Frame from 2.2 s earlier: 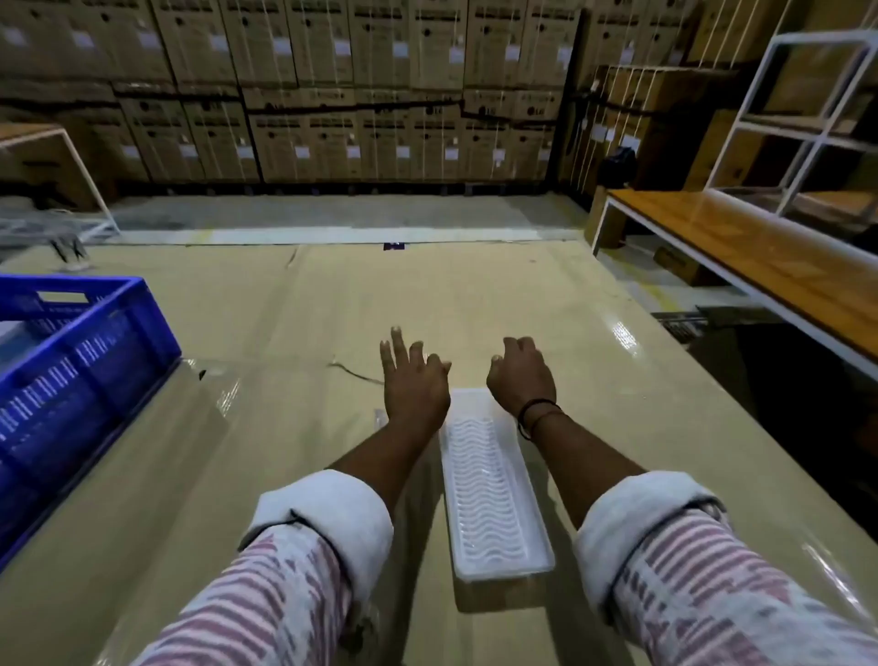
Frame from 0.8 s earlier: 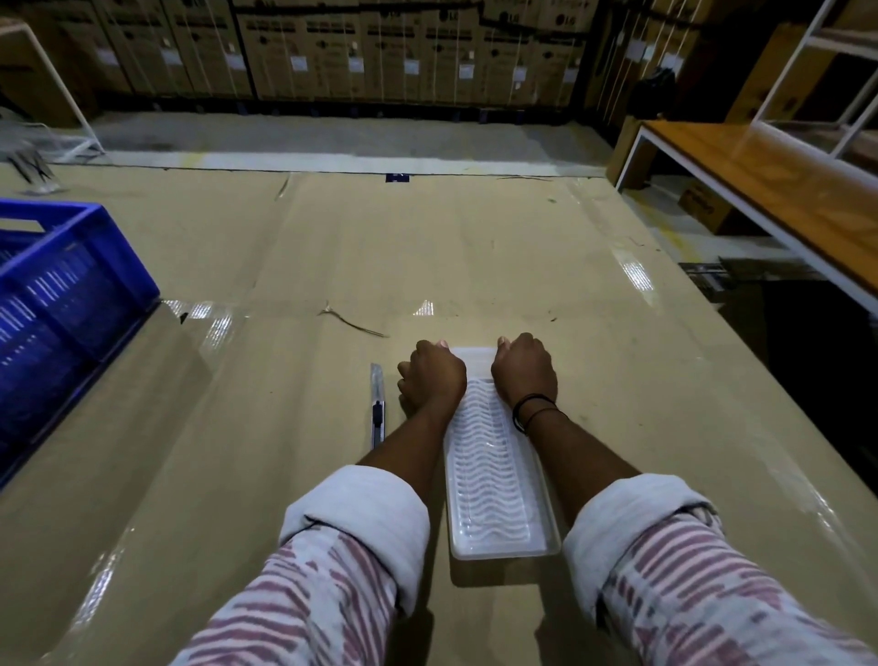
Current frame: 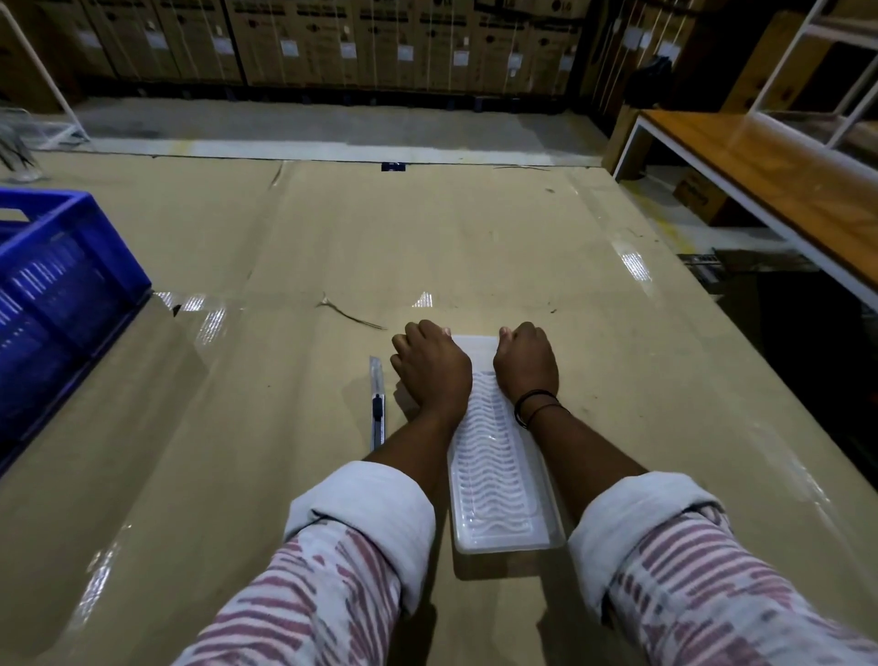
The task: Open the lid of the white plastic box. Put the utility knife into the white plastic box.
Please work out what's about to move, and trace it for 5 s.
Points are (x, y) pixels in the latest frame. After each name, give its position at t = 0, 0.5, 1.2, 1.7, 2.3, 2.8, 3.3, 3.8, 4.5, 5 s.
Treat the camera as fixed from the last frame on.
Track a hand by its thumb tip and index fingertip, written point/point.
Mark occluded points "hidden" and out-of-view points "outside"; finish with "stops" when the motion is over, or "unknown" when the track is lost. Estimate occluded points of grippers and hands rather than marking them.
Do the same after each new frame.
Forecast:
translucent plastic box lid: (498, 434) (498, 434) (498, 434) (498, 434) (498, 434) (498, 434) (485, 437) (490, 431) (568, 422) (569, 438)
left hand: (443, 331)/(433, 336) (439, 339)/(439, 346) (454, 383)/(439, 376) (454, 383)/(440, 375) (453, 383)/(439, 375) (454, 382)/(440, 374) (452, 386)/(442, 377) (449, 380)/(462, 394) (456, 391)/(456, 392) (451, 390)/(456, 391)
right hand: (508, 329)/(516, 341) (488, 348)/(494, 351) (446, 560)/(468, 467) (450, 547)/(468, 476) (560, 525)/(506, 490) (521, 555)/(505, 496) (440, 483)/(468, 426) (447, 457)/(476, 420) (598, 426)/(585, 403) (616, 458)/(605, 447)

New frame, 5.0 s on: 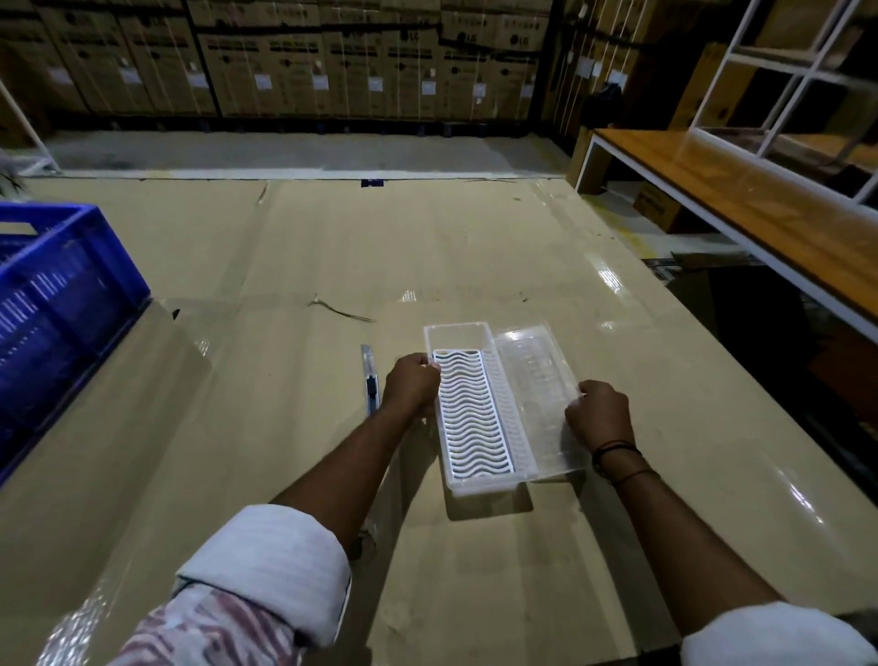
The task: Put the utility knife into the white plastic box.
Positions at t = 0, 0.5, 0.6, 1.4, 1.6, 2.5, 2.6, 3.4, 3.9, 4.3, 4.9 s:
metal utility knife: (372, 390) (372, 390) (372, 390) (372, 390) (372, 390) (362, 399) (362, 397) (367, 351) (438, 354) (465, 358) (471, 352)
left hand: (438, 363)/(442, 366) (437, 365)/(436, 371) (435, 368)/(435, 376) (380, 377)/(381, 386) (357, 405)/(348, 413) (367, 432)/(354, 431) (369, 430)/(356, 430) (392, 378)/(380, 379) (466, 426)/(437, 336) (484, 427)/(459, 341) (491, 415)/(460, 331)
right hand: (583, 411)/(575, 404) (582, 422)/(581, 426) (583, 422)/(583, 426) (456, 363)/(449, 347) (407, 381)/(403, 384) (354, 397)/(371, 386) (353, 396)/(371, 387) (371, 321)/(380, 338) (443, 334)/(439, 333) (465, 361)/(460, 333) (475, 377)/(469, 325)

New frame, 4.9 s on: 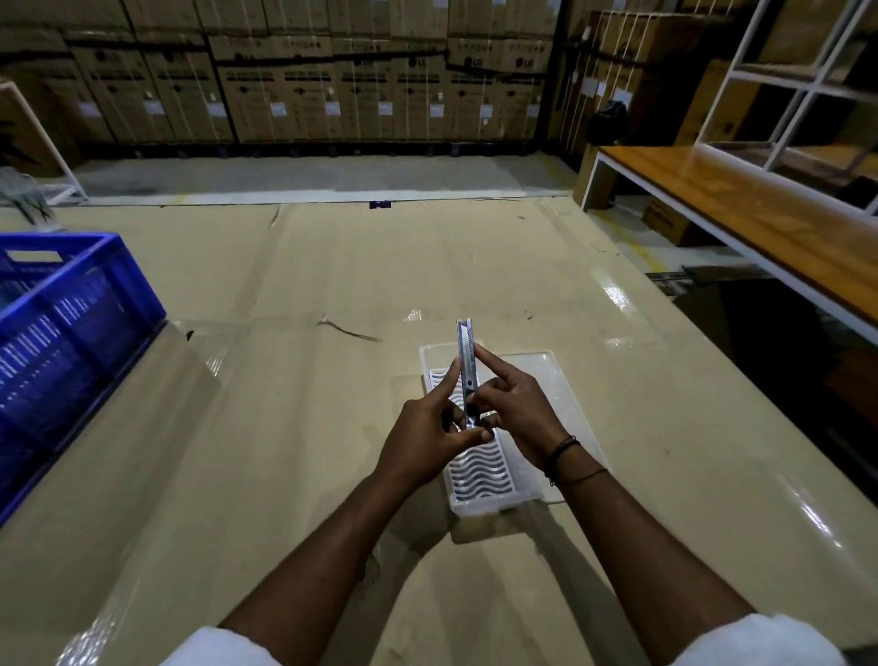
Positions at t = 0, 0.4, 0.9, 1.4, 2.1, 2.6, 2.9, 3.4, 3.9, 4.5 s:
metal utility knife: (468, 373) (470, 374) (474, 372) (469, 383) (471, 390) (468, 391) (466, 394) (466, 394) (464, 417) (458, 424)
left hand: (492, 435)/(461, 351) (495, 436)/(460, 353) (464, 391)/(470, 384) (462, 402)/(468, 396) (464, 406)/(469, 398) (467, 400)/(473, 403) (469, 400)/(474, 406) (461, 395)/(466, 395) (441, 405)/(429, 386) (433, 409)/(427, 388)
right hand: (476, 397)/(470, 345) (479, 402)/(471, 348) (479, 397)/(478, 351) (476, 401)/(469, 370) (478, 410)/(470, 378) (478, 412)/(469, 381) (476, 416)/(469, 382) (477, 415)/(470, 384) (469, 422)/(461, 404) (464, 436)/(462, 429)

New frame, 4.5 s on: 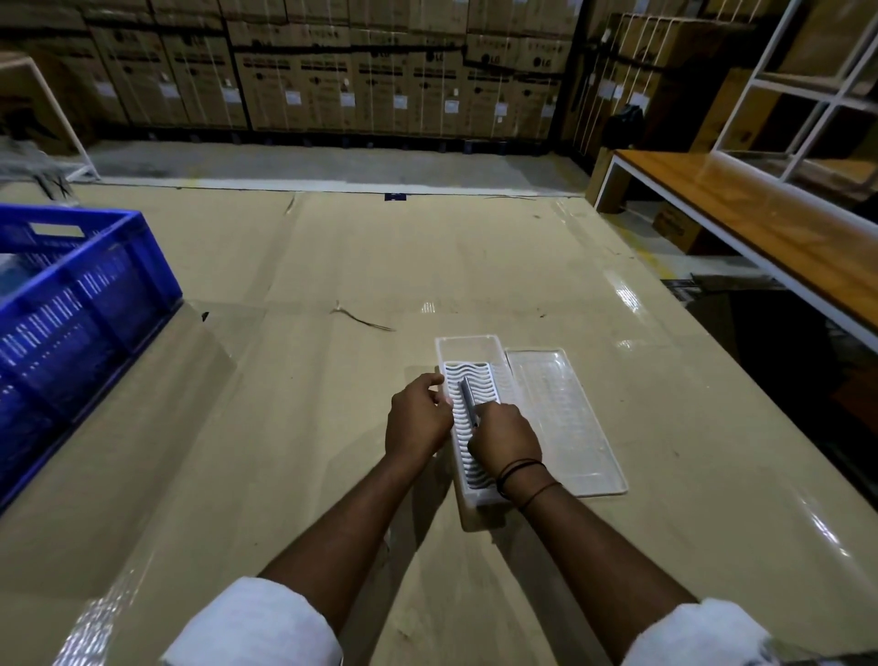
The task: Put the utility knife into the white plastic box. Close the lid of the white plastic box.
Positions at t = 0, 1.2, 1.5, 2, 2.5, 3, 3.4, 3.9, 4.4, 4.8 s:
translucent plastic box lid: (564, 419) (564, 419) (561, 418) (560, 414) (530, 387) (488, 395) (481, 411) stops
left hand: (447, 399)/(442, 379) (446, 398)/(442, 380) (445, 399)/(441, 380) (445, 398)/(440, 382) (447, 396)/(438, 378) (448, 395)/(438, 379) (453, 398)/(454, 395) (471, 462)/(454, 479) (470, 478)/(454, 487) (462, 444)/(452, 463)
right hand: (477, 428)/(475, 421) (535, 427)/(585, 404) (524, 438)/(594, 426) (544, 445)/(605, 413) (541, 389)/(536, 391) (455, 435)/(474, 383) (443, 452)/(467, 397) (525, 450)/(546, 479) (523, 466)/(543, 489) (523, 442)/(545, 469)

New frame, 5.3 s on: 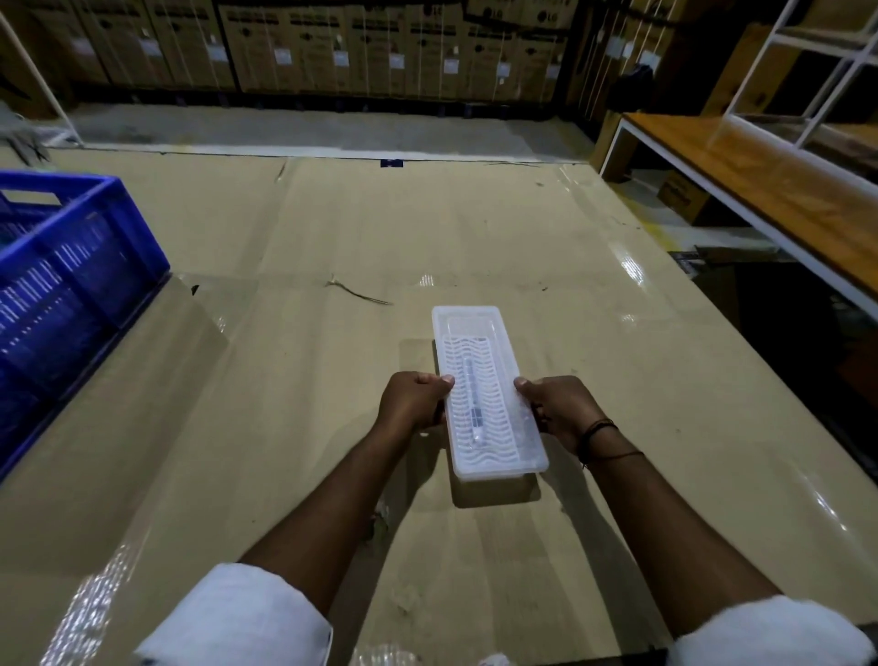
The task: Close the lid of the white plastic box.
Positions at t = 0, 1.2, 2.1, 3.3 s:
left hand: (450, 379)/(454, 391) (437, 308)/(432, 318) (437, 344)/(442, 376) (445, 372)/(443, 387)
right hand: (515, 382)/(532, 399) (491, 309)/(492, 319) (508, 353)/(507, 364) (514, 387)/(515, 356)

